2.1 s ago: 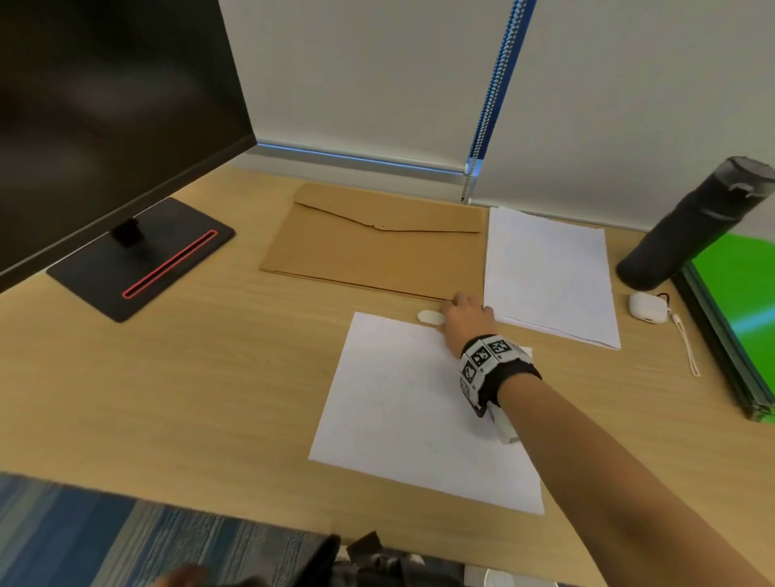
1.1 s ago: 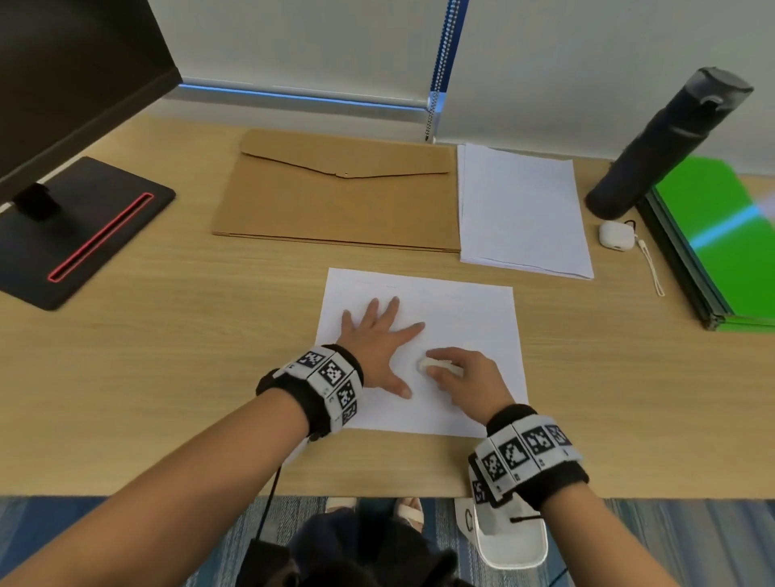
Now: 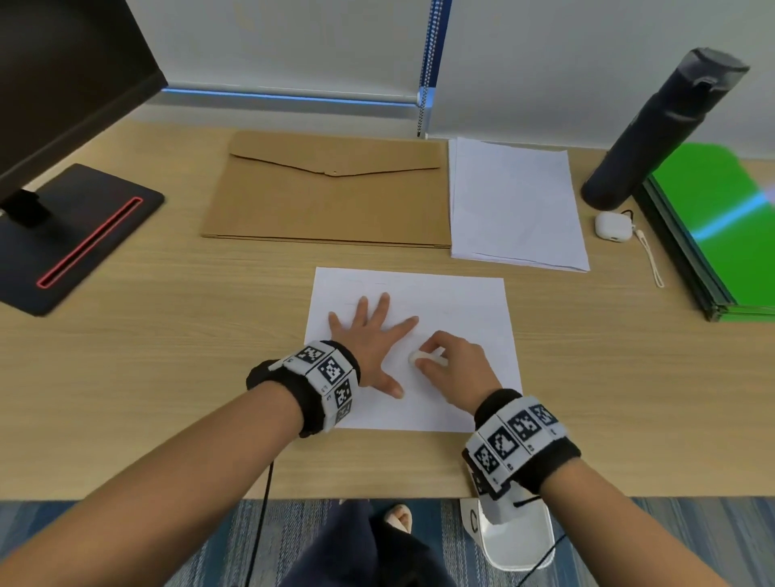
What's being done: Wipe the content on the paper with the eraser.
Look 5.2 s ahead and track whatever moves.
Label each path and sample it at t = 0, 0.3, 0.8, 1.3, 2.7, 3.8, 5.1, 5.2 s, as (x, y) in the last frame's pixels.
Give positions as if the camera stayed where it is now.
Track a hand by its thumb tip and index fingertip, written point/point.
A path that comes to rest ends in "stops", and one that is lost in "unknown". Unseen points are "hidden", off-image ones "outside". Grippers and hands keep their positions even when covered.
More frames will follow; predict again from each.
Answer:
white eraser: (426, 358) (413, 373) (431, 347) (411, 369) (433, 375) (446, 319) (425, 339) (420, 345)
left hand: (401, 396)/(414, 315) (403, 399)/(412, 314) (403, 396)/(412, 312) (405, 395)/(412, 311) (404, 395)/(413, 312) (404, 396)/(398, 305) stops
right hand: (416, 354)/(420, 353) (401, 370)/(405, 369) (416, 340)/(426, 341) (402, 361)/(410, 362) (416, 366)/(425, 366) (434, 309)/(437, 311) (410, 331)/(416, 329) (407, 334)/(413, 334)

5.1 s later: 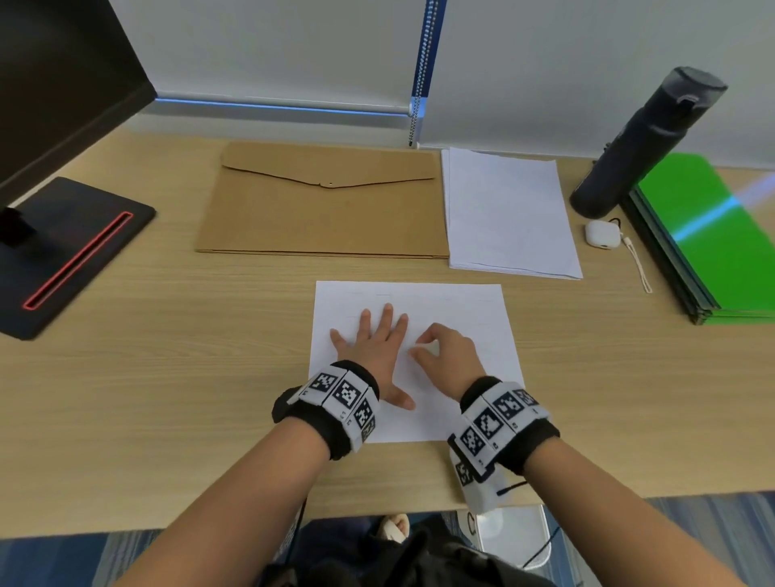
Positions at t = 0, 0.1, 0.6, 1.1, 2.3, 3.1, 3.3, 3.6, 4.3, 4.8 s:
white eraser: (424, 349) (420, 354) (433, 332) (419, 356) (445, 317) (429, 307) (420, 337) (426, 314) (430, 310) (423, 333)
left hand: (412, 409)/(403, 316) (411, 409)/(402, 317) (409, 410)/(402, 318) (410, 409)/(402, 317) (412, 393)/(402, 314) (407, 381)/(399, 299) stops
right hand: (414, 343)/(419, 341) (411, 347)/(416, 347) (428, 323)/(430, 325) (408, 348)/(414, 346) (440, 310)/(444, 312) (420, 307)/(419, 306) (412, 336)/(412, 335) (416, 313)/(416, 313) (421, 309)/(423, 308) (414, 330)/(416, 330)

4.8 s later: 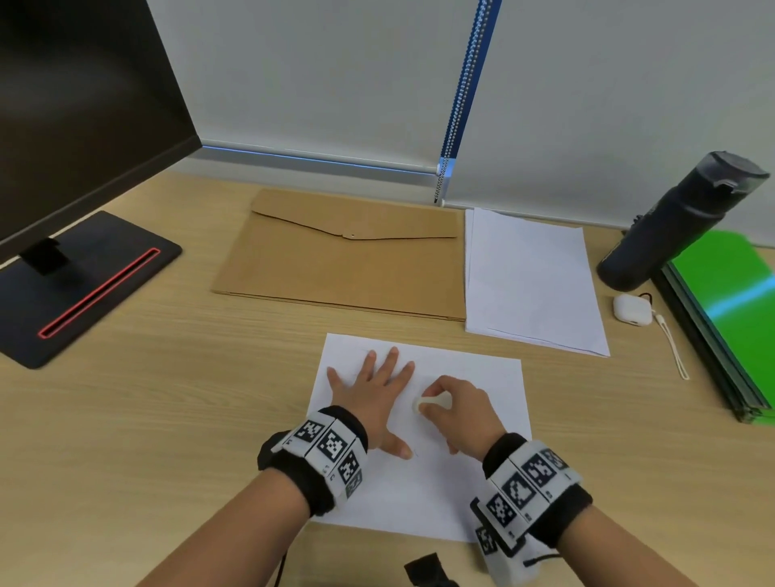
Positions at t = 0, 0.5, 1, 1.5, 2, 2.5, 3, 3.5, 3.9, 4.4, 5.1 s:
white eraser: (431, 403) (432, 400) (434, 386) (427, 409) (438, 377) (432, 371) (436, 348) (419, 370) (430, 354) (439, 357) (437, 372)
single white paper sheet: (421, 432) (421, 432) (421, 432) (421, 432) (421, 432) (421, 432) (423, 405) stops
left hand: (410, 457)/(410, 363) (407, 457)/(411, 363) (410, 457)/(412, 363) (410, 457)/(412, 363) (409, 456)/(412, 364) (409, 447)/(411, 355) (411, 423)/(410, 337) (410, 427)/(409, 337) (409, 426)/(404, 335) stops
right hand: (421, 399)/(424, 398) (424, 396)/(429, 395) (424, 383)/(424, 377) (417, 406)/(415, 400) (429, 375)/(430, 370) (425, 370)/(423, 361) (431, 348)/(431, 338) (410, 370)/(410, 359) (420, 356)/(421, 350) (427, 359)/(430, 352) (430, 370)/(429, 364)

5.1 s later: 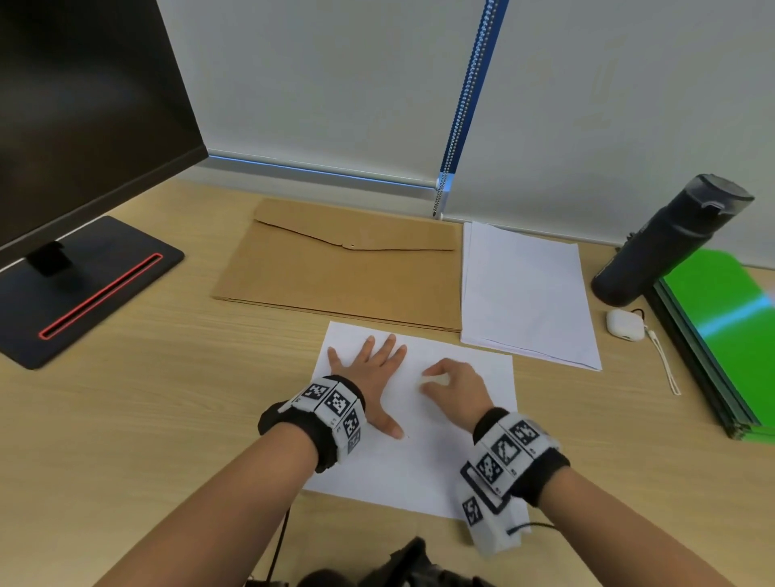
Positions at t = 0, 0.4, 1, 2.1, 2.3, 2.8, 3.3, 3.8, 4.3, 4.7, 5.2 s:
white eraser: (432, 381) (420, 391) (425, 352) (429, 354) (410, 369) (433, 344) (425, 344) (426, 362) (437, 352) (436, 353) (414, 389)
right hand: (425, 380)/(425, 373) (412, 390)/(414, 384) (421, 351)/(420, 349) (425, 353)/(423, 350) (403, 369)/(401, 365) (432, 338)/(428, 340) (422, 340)/(425, 338) (420, 360)/(422, 353) (430, 349)/(432, 347) (428, 352)/(429, 349) (402, 388)/(406, 386)

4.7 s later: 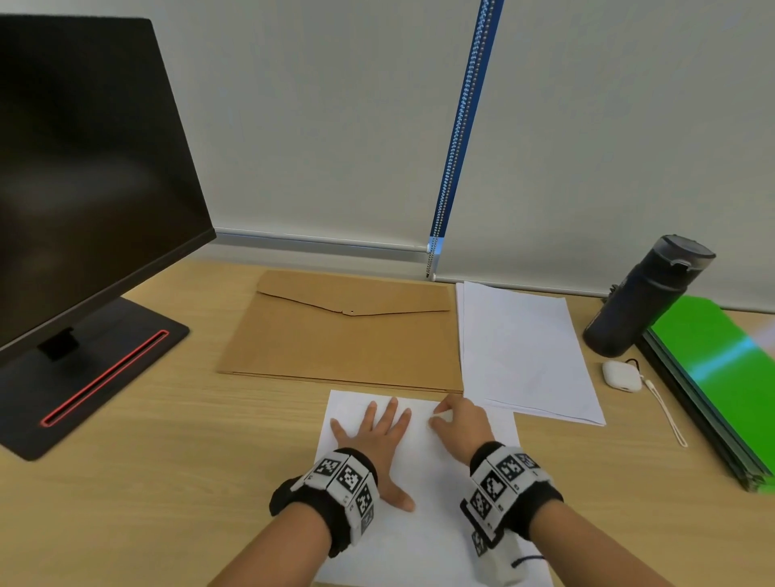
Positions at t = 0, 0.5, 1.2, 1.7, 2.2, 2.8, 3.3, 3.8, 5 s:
white eraser: (441, 418) (421, 458) (418, 426) (431, 408) (459, 406) (411, 439) (403, 453) (413, 412) (404, 427)
left hand: (407, 513)/(406, 413) (410, 513)/(407, 412) (410, 514)/(400, 410) (408, 512)/(400, 410) (401, 465)/(391, 401) (392, 501)/(388, 402) stops
right hand: (432, 417)/(433, 413) (409, 458)/(413, 455) (412, 422)/(414, 420) (430, 401)/(431, 402) (458, 402)/(458, 403) (405, 441)/(400, 437) (398, 451)/(394, 445) (403, 411)/(402, 405) (398, 426)/(394, 420)

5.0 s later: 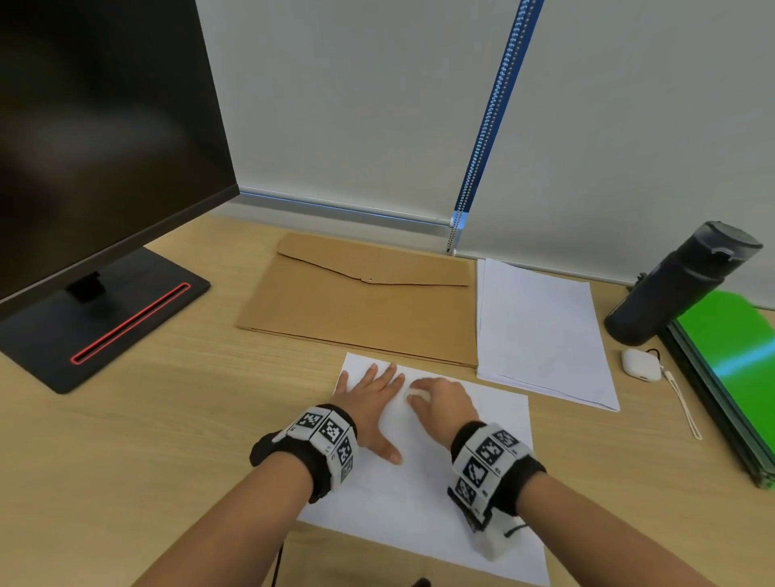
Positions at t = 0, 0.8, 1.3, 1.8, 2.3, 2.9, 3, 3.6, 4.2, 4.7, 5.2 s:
white eraser: (417, 395) (414, 428) (420, 420) (419, 388) (407, 389) (398, 417) (409, 378) (401, 374) (425, 383) (412, 385) (412, 372)
left hand: (400, 462)/(402, 372) (399, 465)/(401, 373) (397, 464)/(400, 373) (398, 463)/(394, 369) stops
right hand: (411, 392)/(407, 387) (408, 424)/(401, 414) (415, 417)/(406, 409) (412, 386)/(408, 381) (401, 388)/(397, 380) (392, 413)/(384, 407) (403, 377)/(399, 372) (402, 369)/(393, 366) (424, 375)/(414, 374) (412, 379)/(403, 377) (410, 368)/(403, 368)

